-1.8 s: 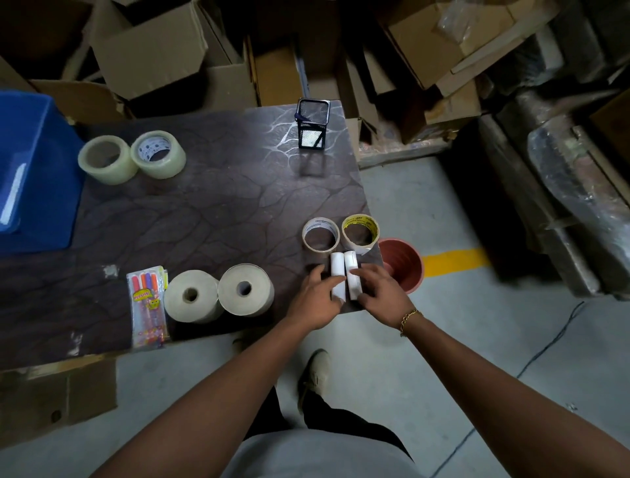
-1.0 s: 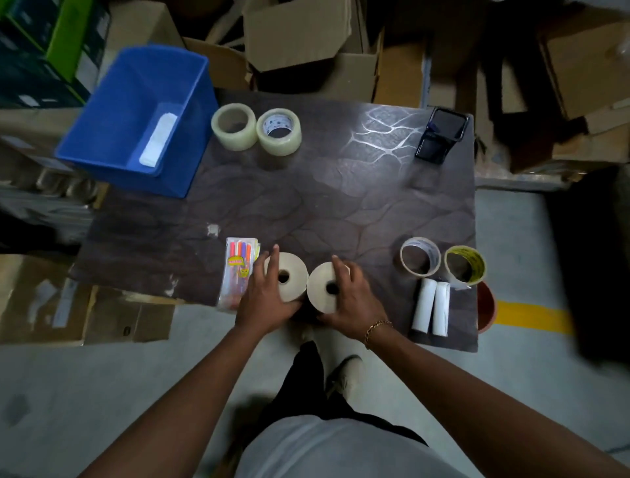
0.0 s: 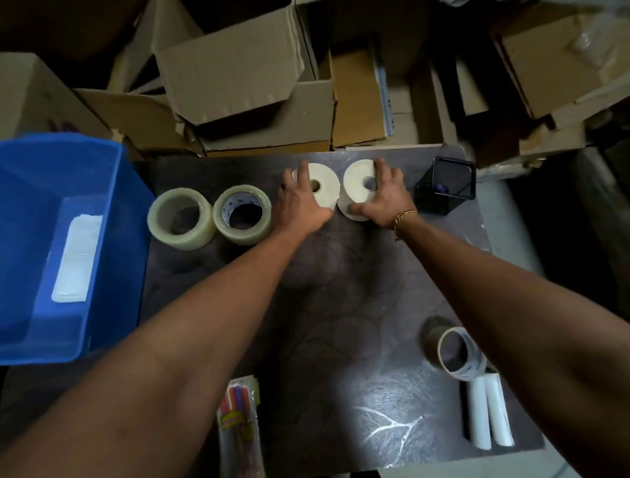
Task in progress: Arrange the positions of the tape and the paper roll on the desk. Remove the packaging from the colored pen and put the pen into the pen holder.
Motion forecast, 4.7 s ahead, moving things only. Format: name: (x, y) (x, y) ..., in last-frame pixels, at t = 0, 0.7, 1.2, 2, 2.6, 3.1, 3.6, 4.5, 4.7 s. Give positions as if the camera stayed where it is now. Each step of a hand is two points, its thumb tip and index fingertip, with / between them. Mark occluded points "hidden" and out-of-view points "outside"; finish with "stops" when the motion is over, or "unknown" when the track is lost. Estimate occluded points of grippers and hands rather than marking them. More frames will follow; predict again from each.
clear pen packet with yellow header: (239, 429) (239, 429) (240, 438) (249, 388) (258, 343) (277, 357) (346, 354) (403, 360) (399, 365)
bunch of orange and white pens: (238, 422) (238, 429) (237, 435) (250, 404) (265, 366) (290, 423) (349, 440) (467, 355) (453, 343)
left hand: (331, 212)/(305, 161) (309, 335)/(295, 308) (236, 464)/(239, 449) (281, 405)/(287, 398) (262, 388)/(282, 334) (275, 408)/(316, 371) (337, 401)/(375, 377) (414, 356)/(405, 346) (445, 311)/(440, 312)
right hand: (347, 209)/(375, 160) (345, 339)/(354, 299) outside (279, 456)/(270, 431) (290, 461)/(266, 460) outside/(267, 432) (332, 448)/(326, 453) (459, 379)/(469, 396) (448, 374)/(461, 380)

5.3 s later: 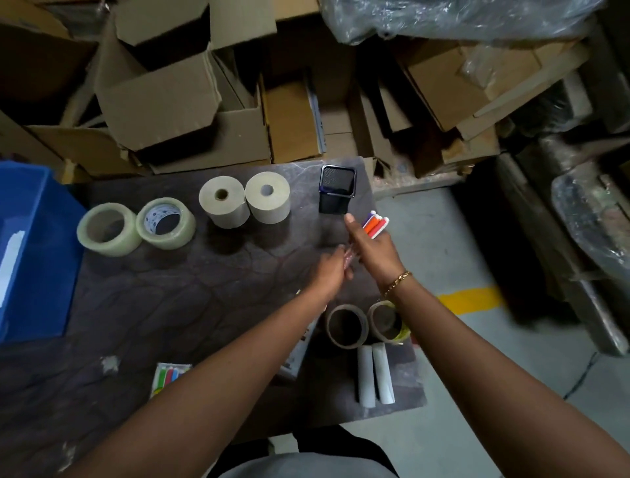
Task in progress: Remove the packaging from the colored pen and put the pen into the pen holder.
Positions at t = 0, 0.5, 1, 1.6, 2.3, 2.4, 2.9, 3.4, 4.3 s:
clear pen packet with yellow header: (169, 378) (169, 378) (169, 378) (169, 378) (176, 396) (189, 386) (252, 333) (292, 295) (291, 263)
bunch of orange and white pens: (365, 237) (363, 164) (344, 182) stops
bunch of multicolored pens: (169, 378) (169, 378) (169, 378) (169, 378) (178, 391) (191, 382) (244, 353) (304, 318) (297, 332)
left hand: (344, 244)/(352, 275) (320, 166)/(324, 178) (320, 179)/(318, 180) (221, 295)/(221, 297) (144, 446)/(141, 444) (154, 437)/(149, 432) (243, 373)/(257, 349) (293, 345)/(303, 307) (278, 310)/(297, 295)
right hand: (348, 216)/(350, 239) (353, 149)/(359, 160) (354, 167)/(365, 163) (257, 309)/(257, 304) (162, 453)/(163, 430) (170, 443)/(180, 418) (227, 420)/(235, 397) (303, 415)/(281, 399) (268, 366)/(253, 349)

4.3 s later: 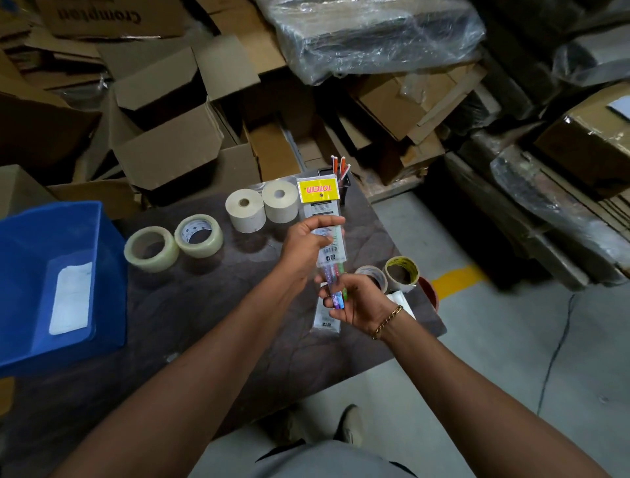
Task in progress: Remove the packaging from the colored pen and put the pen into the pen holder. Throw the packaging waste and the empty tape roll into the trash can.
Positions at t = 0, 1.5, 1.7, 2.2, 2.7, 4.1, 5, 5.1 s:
clear pen packet with yellow header: (327, 313) (327, 313) (327, 313) (327, 313) (327, 313) (327, 313) (329, 300) (329, 300)
clear pen packet with yellow header: (324, 223) (345, 312) (345, 312) (345, 312) (345, 312) (336, 321) (322, 324) (322, 323)
bunch of multicolored pens: (335, 286) (356, 292) (358, 266) (362, 194) (335, 156) (329, 171) stops
pair of small white tubes: (401, 304) (401, 304) (401, 304) (401, 304) (401, 304) (391, 320) (338, 340) (338, 340)
left hand: (330, 243)/(343, 224) (358, 262)/(362, 275) (358, 245)/(356, 247) (343, 203)/(354, 220) (313, 174)/(321, 184) (333, 334)/(333, 322) (338, 347)/(341, 334) (338, 345)/(340, 332)
right hand: (329, 289)/(314, 282) (342, 303)/(350, 305) (347, 272)/(347, 276) (348, 185)/(355, 194) (321, 149)/(331, 155) (390, 322)/(391, 320) (341, 342)/(338, 330) (340, 343)/(336, 329)

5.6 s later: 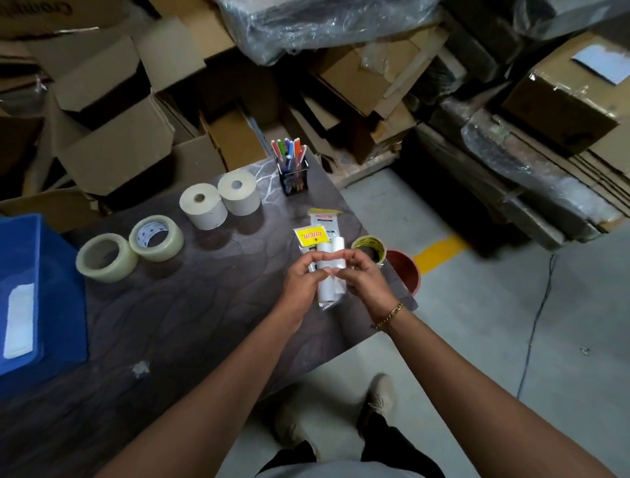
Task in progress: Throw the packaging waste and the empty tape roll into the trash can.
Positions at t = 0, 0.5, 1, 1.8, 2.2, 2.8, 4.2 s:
clear pen packet with yellow header: (326, 227) (460, 192) (434, 230) (389, 262) (395, 262) hidden hidden
clear pen packet with yellow header: (316, 251) (447, 212) (430, 244) (391, 270) (398, 260) stops
pair of small white tubes: (331, 269) (457, 232) (444, 258) (401, 274) (402, 264) hidden hidden
empty tape roll with white lining: (335, 265) (335, 265) (335, 265) (335, 265) (335, 265) (335, 265) (391, 276)
empty tape roll with yellow lining: (369, 250) (369, 250) (369, 250) (369, 250) (369, 250) (369, 250) (402, 271)
left hand: (330, 274)/(335, 259) (466, 234)/(464, 209) (444, 258)/(442, 245) (403, 273)/(397, 268) (414, 264)/(399, 263) (384, 238)/(373, 224) (397, 281)/(383, 267)
right hand: (333, 272)/(331, 260) (475, 231)/(464, 217) (454, 251)/(443, 247) (399, 270)/(396, 270) (414, 267)/(410, 265) (385, 232)/(376, 222) (401, 275)/(398, 263)

